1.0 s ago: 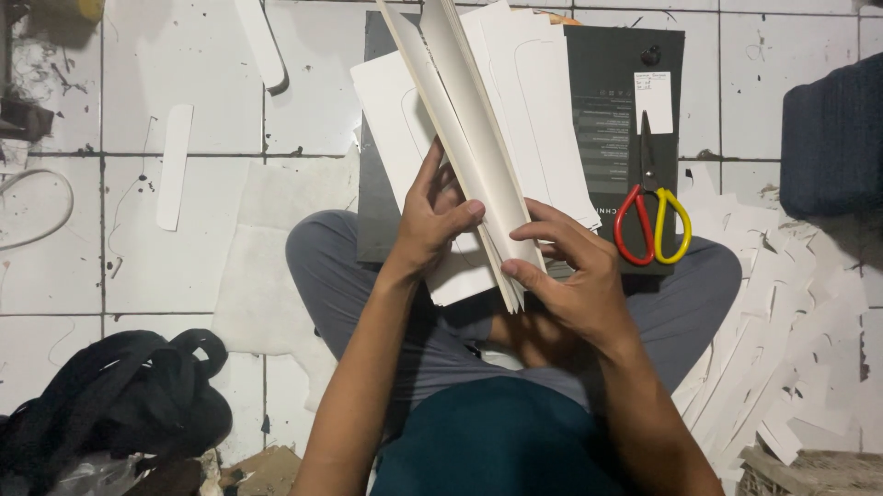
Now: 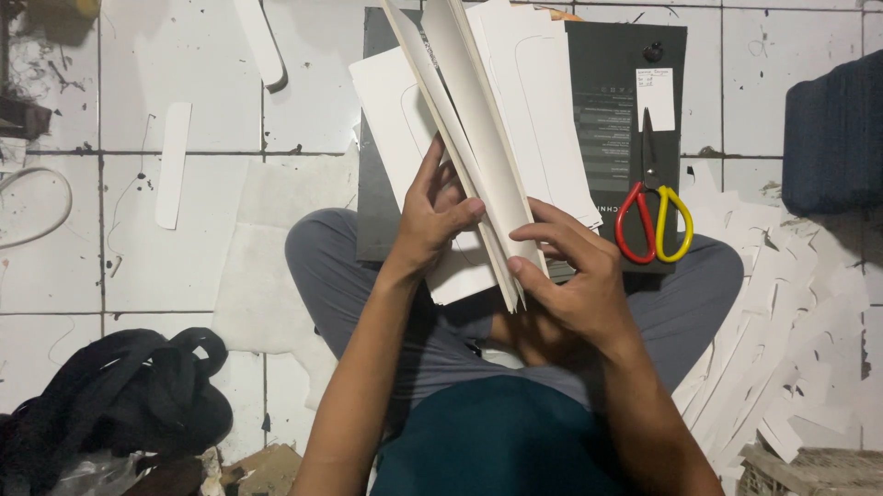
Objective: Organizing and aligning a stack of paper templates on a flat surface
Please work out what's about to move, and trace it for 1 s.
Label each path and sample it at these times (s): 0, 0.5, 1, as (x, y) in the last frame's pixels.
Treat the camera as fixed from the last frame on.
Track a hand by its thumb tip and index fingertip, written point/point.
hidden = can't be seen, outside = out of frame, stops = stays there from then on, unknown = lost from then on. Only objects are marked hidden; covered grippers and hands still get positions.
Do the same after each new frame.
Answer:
right hand: (512, 259)/(518, 236) (528, 249)/(510, 240) (513, 253)/(514, 234)

